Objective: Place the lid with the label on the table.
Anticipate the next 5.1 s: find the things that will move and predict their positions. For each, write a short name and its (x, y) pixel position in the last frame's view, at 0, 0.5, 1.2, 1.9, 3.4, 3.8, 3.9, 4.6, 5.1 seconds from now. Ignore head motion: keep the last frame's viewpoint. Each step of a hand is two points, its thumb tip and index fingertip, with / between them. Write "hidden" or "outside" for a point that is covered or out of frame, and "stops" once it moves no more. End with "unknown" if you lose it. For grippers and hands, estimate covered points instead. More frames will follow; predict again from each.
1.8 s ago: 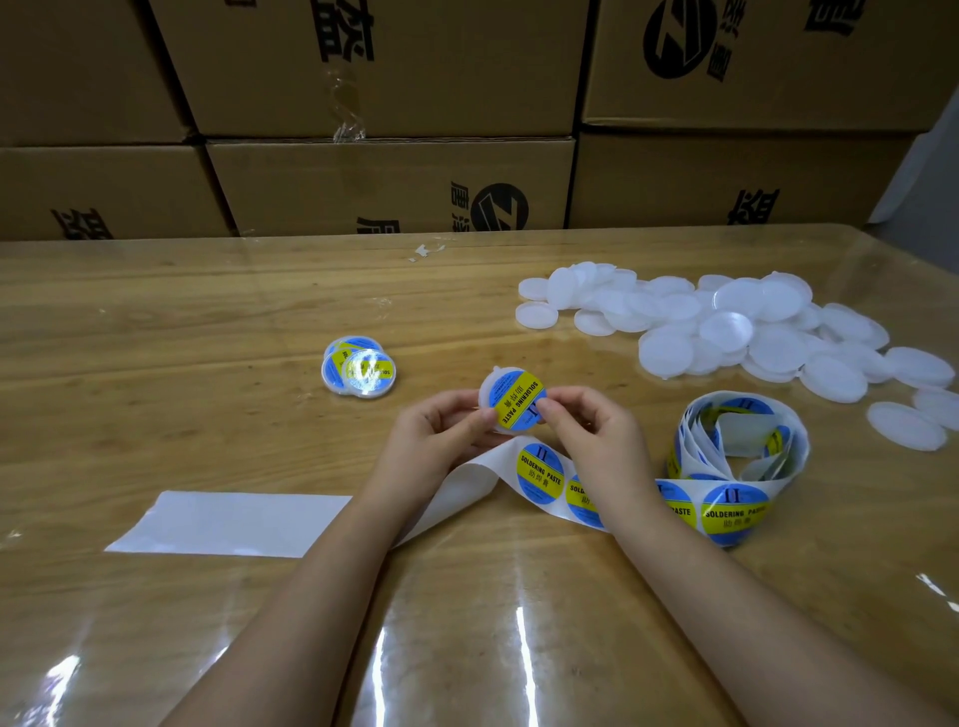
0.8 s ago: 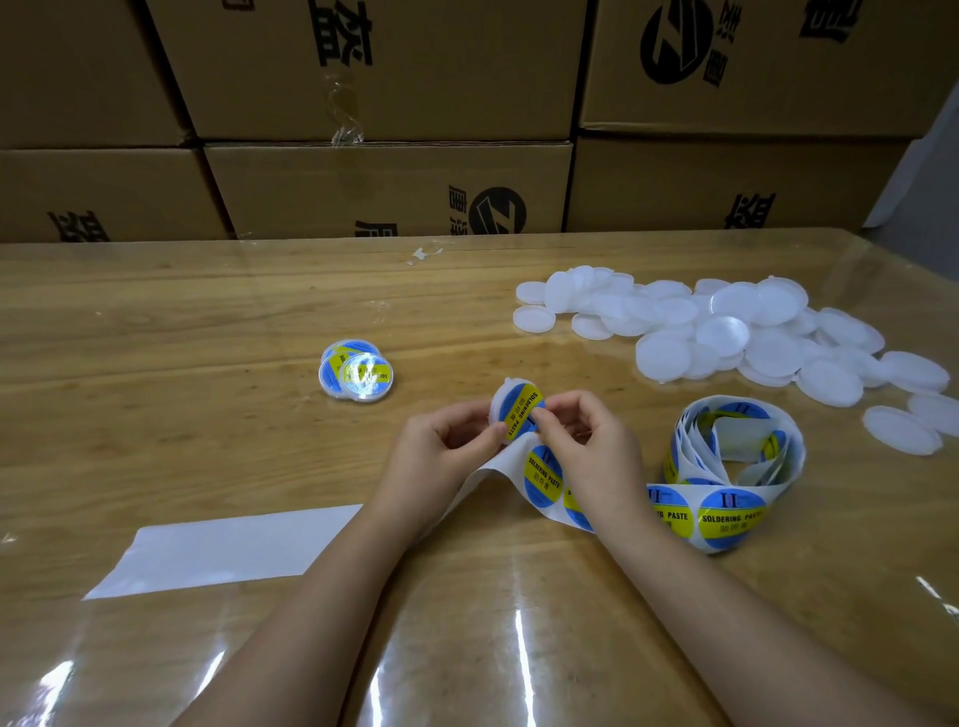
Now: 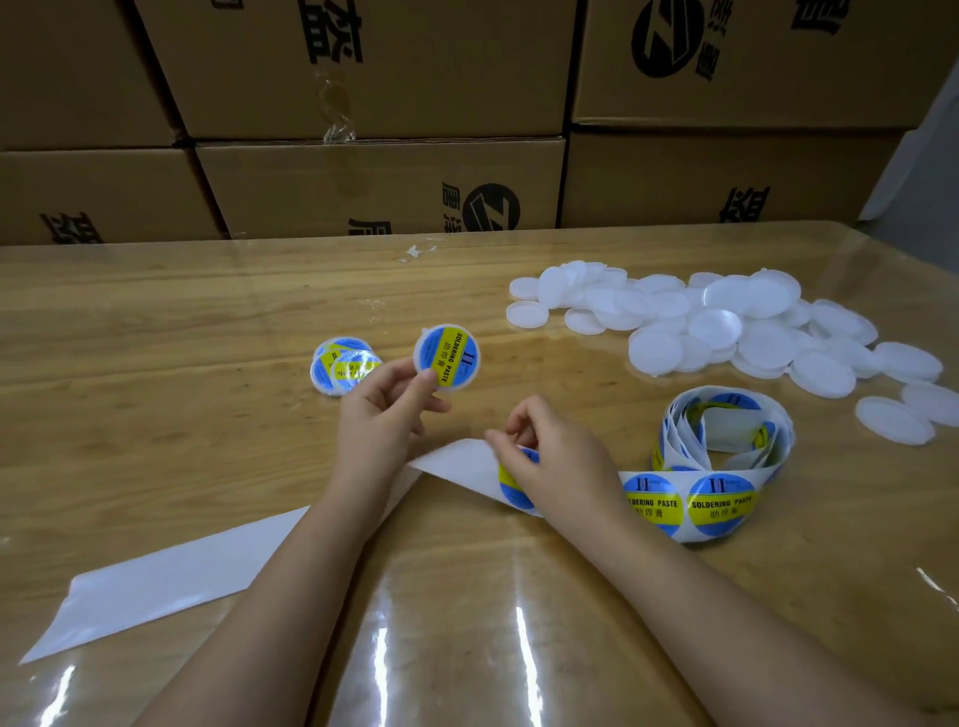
white round lid with blue-yellow label: (447, 357) (467, 383) (488, 392) (495, 415) (495, 406) (493, 402) (492, 402) (410, 367) (375, 372)
label roll with trailing backing strip: (725, 457) (728, 454) (709, 434) stops
left hand: (432, 372)/(438, 361) (450, 399)/(450, 397) (469, 401)/(480, 393) (476, 398)/(506, 392) (486, 419)/(475, 382) (472, 407)/(477, 390) (473, 407)/(478, 388) (391, 383)/(383, 371) (355, 389)/(350, 372)
right hand: (487, 429)/(509, 431) (507, 426)/(508, 411) (495, 411)/(516, 410) (513, 399)/(501, 438) (497, 414)/(493, 427) (503, 418)/(490, 435) (505, 411)/(494, 438) (509, 405)/(496, 409) (503, 417)/(491, 427)

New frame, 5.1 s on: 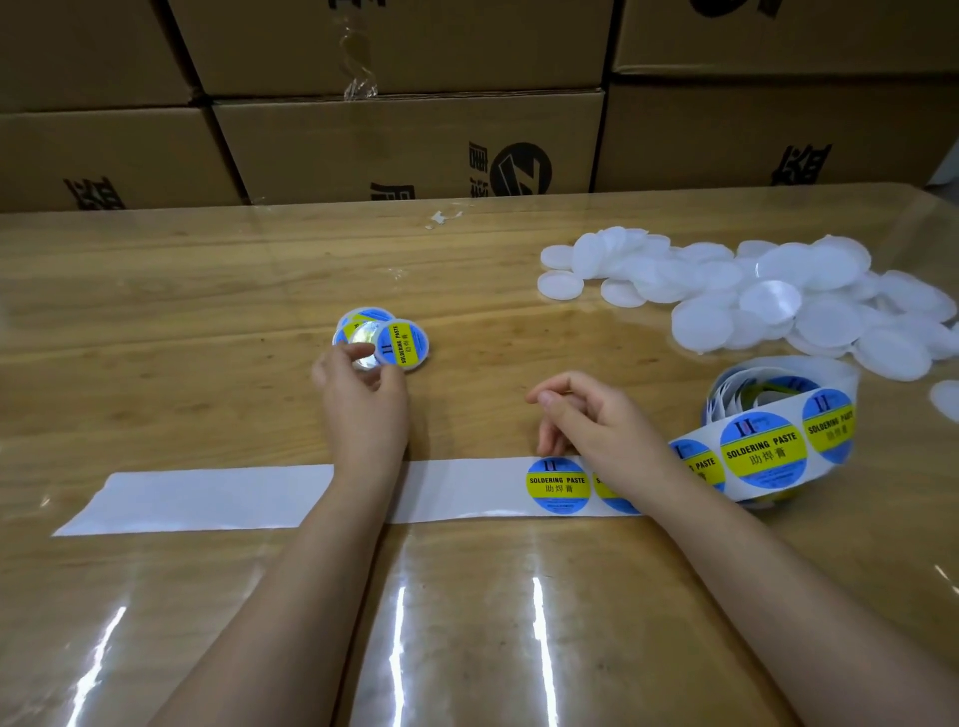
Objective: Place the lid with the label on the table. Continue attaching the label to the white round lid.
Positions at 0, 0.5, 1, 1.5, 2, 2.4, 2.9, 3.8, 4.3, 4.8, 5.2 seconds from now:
white round plastic lid: (703, 322) (703, 322) (703, 322) (703, 322) (703, 322) (714, 332) (633, 334) (572, 333) (532, 391) (548, 407) (545, 407)
left hand: (381, 363)/(375, 344) (445, 380)/(432, 362) (511, 412)/(525, 410) (553, 446)/(554, 449) (554, 444)/(555, 450) (553, 442)/(553, 452) (551, 445)/(548, 453) (550, 472)/(559, 432) (517, 409)/(512, 370) (511, 407)/(534, 370) (529, 406)/(530, 393)
right hand: (538, 395)/(524, 405) (539, 400)/(523, 411) (572, 384)/(563, 382) (634, 369)/(663, 332) (645, 362)/(673, 324) (666, 354)/(688, 325) (649, 364)/(654, 364) (574, 368)/(575, 325) (551, 412)/(549, 366) (557, 415)/(552, 352) (555, 410)/(541, 379)

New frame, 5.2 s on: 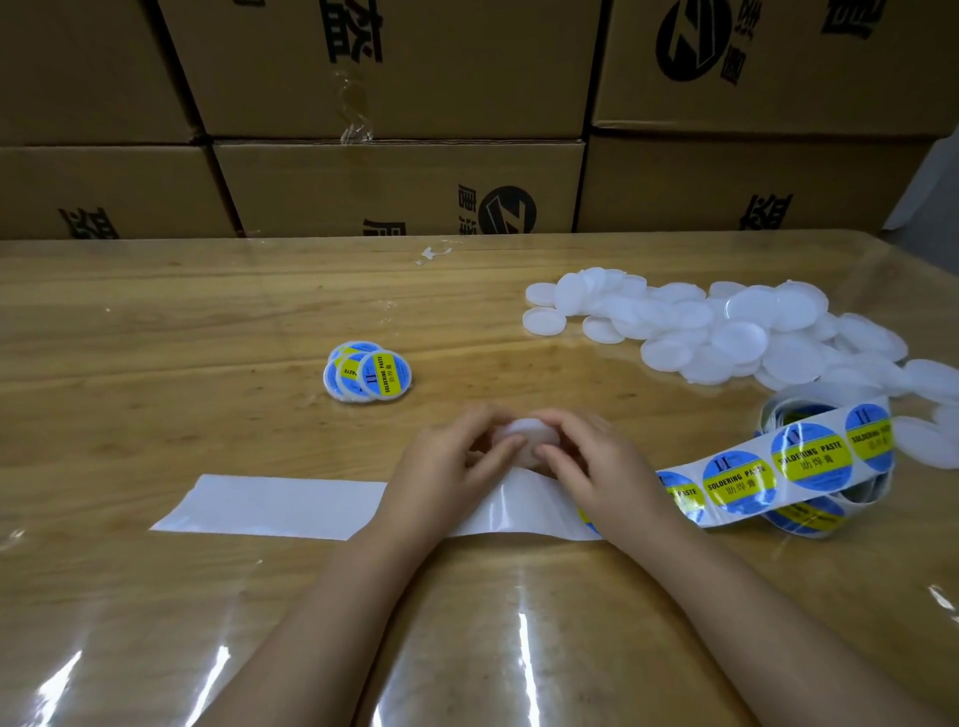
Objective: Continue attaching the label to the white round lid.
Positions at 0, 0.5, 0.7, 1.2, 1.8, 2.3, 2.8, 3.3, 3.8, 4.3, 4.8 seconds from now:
white round plastic lid: (529, 441) (532, 446) (497, 427) (499, 391) (493, 406) (502, 391) (515, 396) (499, 389) (484, 398) (484, 412) (506, 426)
label roll with trailing backing strip: (823, 460) (823, 460) (823, 460) (823, 460) (731, 416) (699, 421) (680, 388) (685, 421) (665, 404) (673, 410) (673, 410)
round blue-yellow soldering paste sticker: (644, 495) (644, 495) (644, 495) (526, 492) (507, 492) (507, 492) (507, 492) (507, 492) (507, 492) (507, 492) (498, 504)
left hand: (514, 440)/(515, 427) (526, 437)/(512, 452) (486, 420)/(471, 443) (489, 398)/(469, 419) (483, 405)/(464, 423) (490, 394)/(485, 414) (496, 390)/(509, 411) (482, 400)/(468, 413) (474, 399)/(460, 411) (478, 406)/(461, 436) (499, 425)/(483, 437)
right hand: (538, 443)/(525, 414) (566, 412)/(559, 372) (575, 423)/(560, 404) (535, 469)/(504, 444) (605, 424)/(592, 390) (692, 407)/(711, 416) (686, 382)/(679, 360) (770, 442)/(751, 441) (667, 452)/(668, 397) (531, 471)/(498, 439) (523, 481)/(479, 462)

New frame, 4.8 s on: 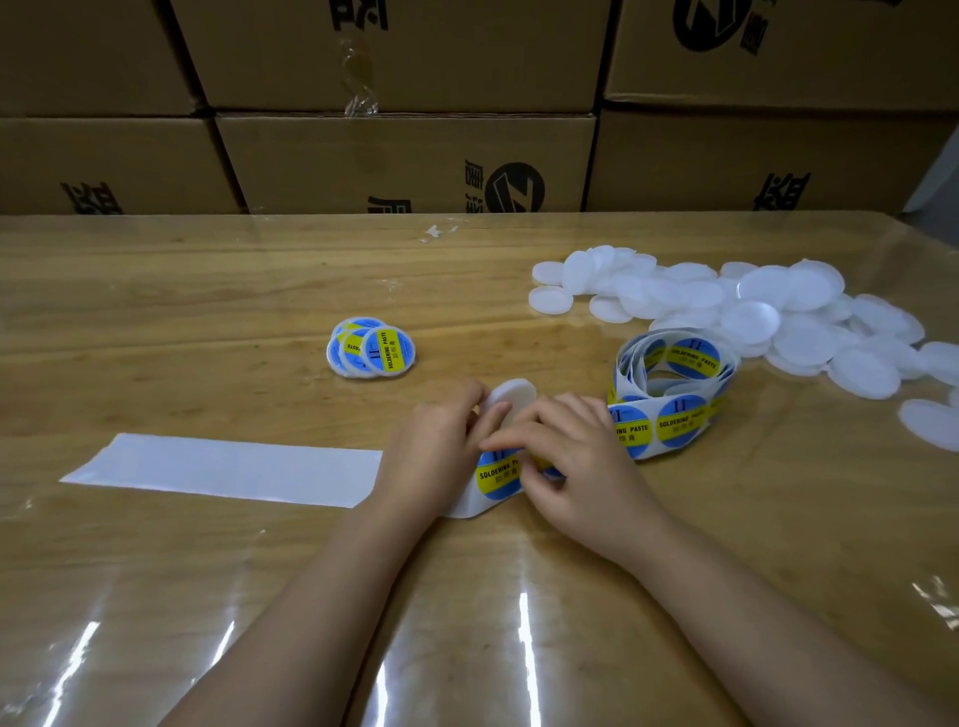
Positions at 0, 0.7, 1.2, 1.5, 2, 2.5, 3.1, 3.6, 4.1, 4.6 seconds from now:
white round plastic lid: (509, 403) (501, 392) (486, 370) (464, 340) (518, 375) (519, 373) (536, 381) (536, 383) (540, 385) (543, 386)
round blue-yellow soldering paste sticker: (501, 471) (508, 466) (534, 431) (544, 376) (571, 372) (560, 375) (552, 381) (552, 382) stops
left hand: (503, 401)/(486, 414) (490, 396)/(480, 412) (471, 384)/(467, 398) (452, 360)/(459, 349) (501, 376)/(504, 358) (510, 394)/(518, 383) (520, 396)/(533, 382) (522, 399)/(534, 383) (525, 400)/(534, 384) (531, 406)/(544, 387)
right hand: (526, 457)/(482, 437) (513, 439)/(505, 438) (549, 409)/(536, 408) (579, 386)/(572, 377) (593, 379)/(584, 367) (577, 379)/(571, 370) (572, 382)/(566, 370) (570, 382)/(567, 370) (571, 382)/(571, 370) (567, 384)/(581, 368)

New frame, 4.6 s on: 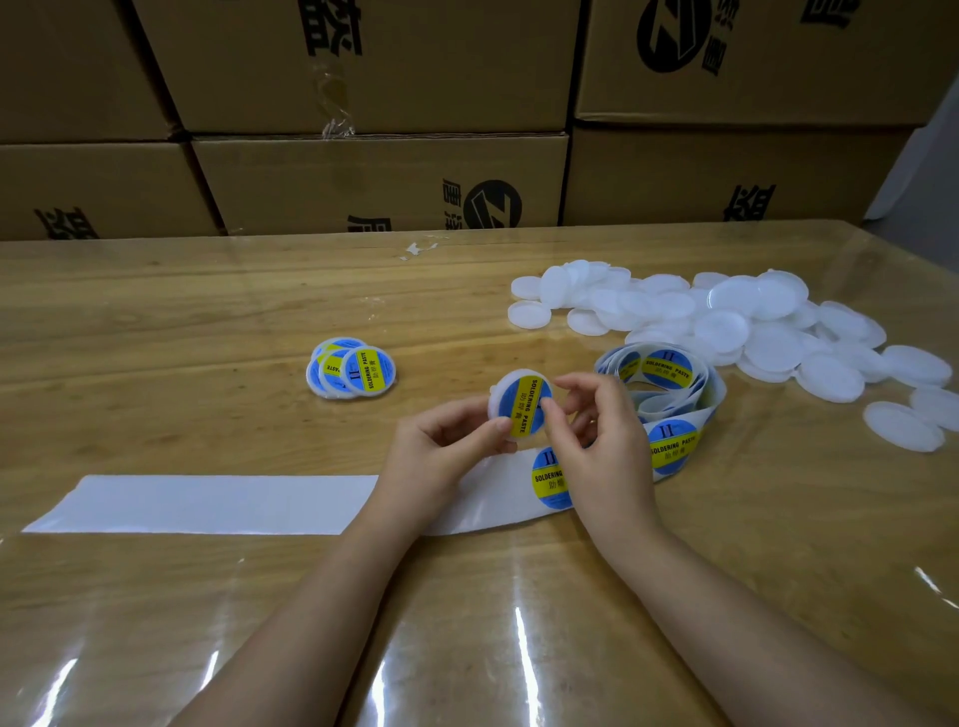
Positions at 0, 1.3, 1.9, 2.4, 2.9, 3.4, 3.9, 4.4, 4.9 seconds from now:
white round plastic lid: (520, 403) (502, 388) (516, 420) (490, 390) (504, 436) (509, 408) (505, 414) (501, 445) (454, 382)
round blue-yellow soldering paste sticker: (524, 406) (505, 388) (516, 421) (493, 390) (504, 436) (509, 408) (505, 414) (501, 445) (454, 382)
left hand: (508, 424)/(520, 404) (477, 403)/(500, 410) (494, 411)/(509, 428) (464, 397)/(486, 406) (489, 411)/(508, 420) (497, 420)/(497, 392) (490, 405)/(507, 385) (498, 415)/(514, 409) (438, 389)/(431, 369)
right hand: (544, 399)/(556, 384) (523, 414)/(501, 405) (534, 405)/(510, 380) (531, 412)/(509, 403) (528, 413)/(515, 379) (496, 432)/(517, 369) (529, 415)/(521, 387) (510, 421)/(512, 412) (518, 426)/(519, 385)

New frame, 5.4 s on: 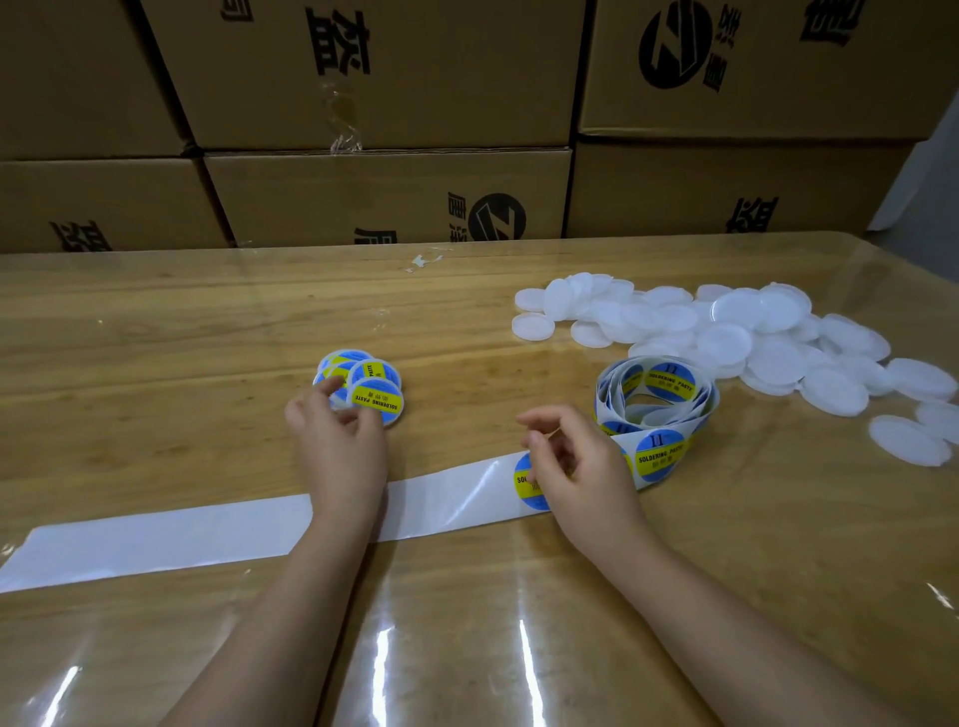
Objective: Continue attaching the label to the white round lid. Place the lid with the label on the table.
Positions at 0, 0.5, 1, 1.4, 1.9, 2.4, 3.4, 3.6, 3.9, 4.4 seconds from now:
white round plastic lid: (375, 402) (359, 389) stops
white round plastic lid: hidden hidden hidden hidden hidden (721, 390) (517, 426) (509, 443) (503, 428) (515, 412)
round blue-yellow soldering paste sticker: (375, 402) (359, 389) stops
left hand: (360, 408)/(349, 377) (425, 412)/(423, 416) (530, 475)/(542, 462) (510, 465)/(524, 470) (507, 462)/(521, 463) (507, 461)/(519, 471) (481, 407)/(493, 400) (483, 419)/(501, 426) (479, 415)/(495, 425) (495, 432)/(509, 429)
right hand: (530, 436)/(517, 423) (532, 436)/(512, 430) (555, 431)/(564, 430) (700, 354)/(667, 340) (695, 401)/(681, 363) (711, 387)/(737, 365) (537, 413)/(522, 389) (526, 434)/(532, 399) (533, 429)/(537, 399) (540, 422)/(546, 406)

